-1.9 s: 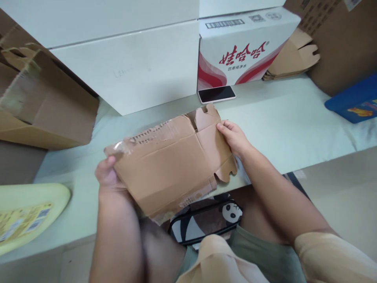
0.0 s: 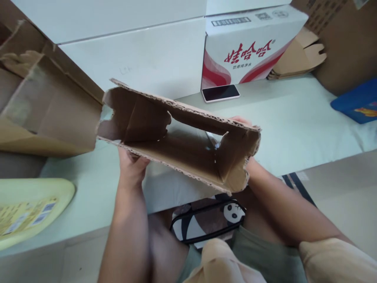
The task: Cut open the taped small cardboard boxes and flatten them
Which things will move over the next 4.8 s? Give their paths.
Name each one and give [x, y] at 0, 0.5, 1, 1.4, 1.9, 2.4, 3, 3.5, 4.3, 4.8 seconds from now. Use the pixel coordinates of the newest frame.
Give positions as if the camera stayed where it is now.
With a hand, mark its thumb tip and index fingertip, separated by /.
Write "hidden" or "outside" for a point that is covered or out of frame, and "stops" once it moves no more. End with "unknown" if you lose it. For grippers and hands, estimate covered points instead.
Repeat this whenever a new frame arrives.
small brown cardboard box: hidden [194, 147] hidden hidden [189, 123] [181, 133] [188, 143] [178, 164] outside [333, 26]
right hand: [237, 132]/[224, 122] [236, 125]/[230, 122] [256, 116]/[241, 111] [252, 117]/[246, 117] [227, 123]/[228, 129] [222, 129]/[225, 133] [218, 131]/[218, 132] [220, 148]/[214, 147] [351, 108]/[352, 116] [316, 63]/[314, 54]

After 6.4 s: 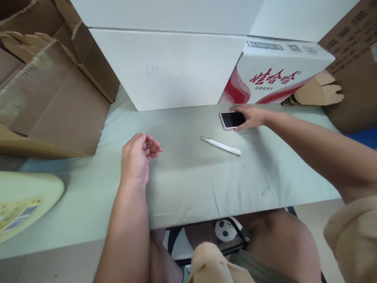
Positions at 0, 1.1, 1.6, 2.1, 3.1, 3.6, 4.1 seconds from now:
small brown cardboard box: [52, 102] [52, 102] [13, 111] [132, 132] [192, 164] [172, 121] [205, 139]
left hand: [147, 136]/[150, 141] [98, 144]/[103, 150] [28, 178]/[30, 191] outside [170, 136]/[174, 129] unknown

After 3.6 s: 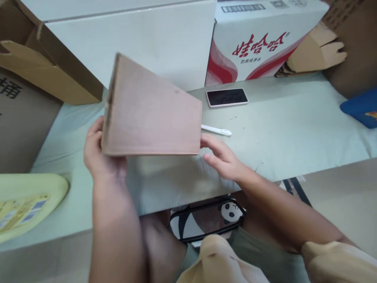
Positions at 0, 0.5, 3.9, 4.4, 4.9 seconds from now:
small brown cardboard box: [152, 110] [187, 124] [171, 150] [169, 140] [166, 130]
white utility knife: [214, 130] hidden [190, 148] [202, 124] hidden
right hand: [203, 154]/[188, 140] [225, 147]/[202, 133] [190, 160]/[167, 145] [209, 137]/[199, 135] [213, 134]/[195, 116]

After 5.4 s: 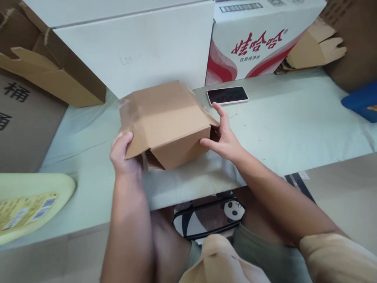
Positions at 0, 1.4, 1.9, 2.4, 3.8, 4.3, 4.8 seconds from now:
small brown cardboard box: [167, 126] [169, 148] [170, 136] [167, 147] [374, 6] [294, 51] [294, 51]
smartphone with pale case: [227, 95] [227, 95] [227, 95] [227, 95] [227, 95] [222, 95] [217, 95]
right hand: [198, 143]/[209, 102] [226, 116]/[220, 116] [232, 105]/[224, 113] [210, 129]/[213, 122] [360, 64]/[350, 57] [226, 109]/[218, 91] unknown

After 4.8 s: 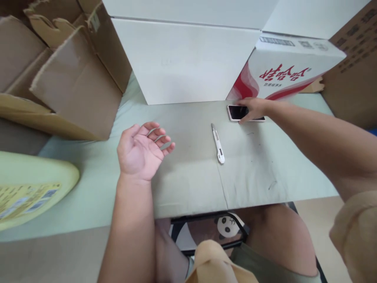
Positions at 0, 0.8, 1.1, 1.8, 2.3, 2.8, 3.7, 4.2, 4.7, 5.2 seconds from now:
small brown cardboard box: [62, 86] [62, 86] [62, 86] [62, 86] [83, 92] [181, 143] [157, 130] [194, 136] [176, 152] [174, 152]
smartphone with pale case: [239, 110] [230, 110] stops
left hand: [138, 120]/[151, 127] [125, 119]/[142, 128] [113, 122]/[132, 131] [84, 146]/[85, 156] [14, 182]/outside [115, 143]/[142, 133] unknown

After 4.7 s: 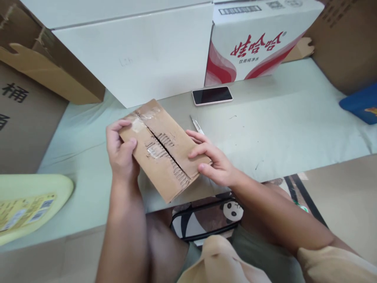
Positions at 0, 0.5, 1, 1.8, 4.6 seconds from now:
small brown cardboard box: [165, 149] [165, 150] [189, 147] [194, 151] [180, 112]
white utility knife: [198, 127] [201, 134] [210, 92] [205, 142] hidden
left hand: [139, 139]/[125, 126] [136, 145]/[123, 131] [156, 140]/[148, 129] [169, 143]/[165, 129] [140, 128]/[139, 135]
right hand: [195, 170]/[187, 162] [201, 142]/[201, 130] [216, 120]/[213, 117] [203, 147]/[192, 139] [201, 144]/[201, 134]

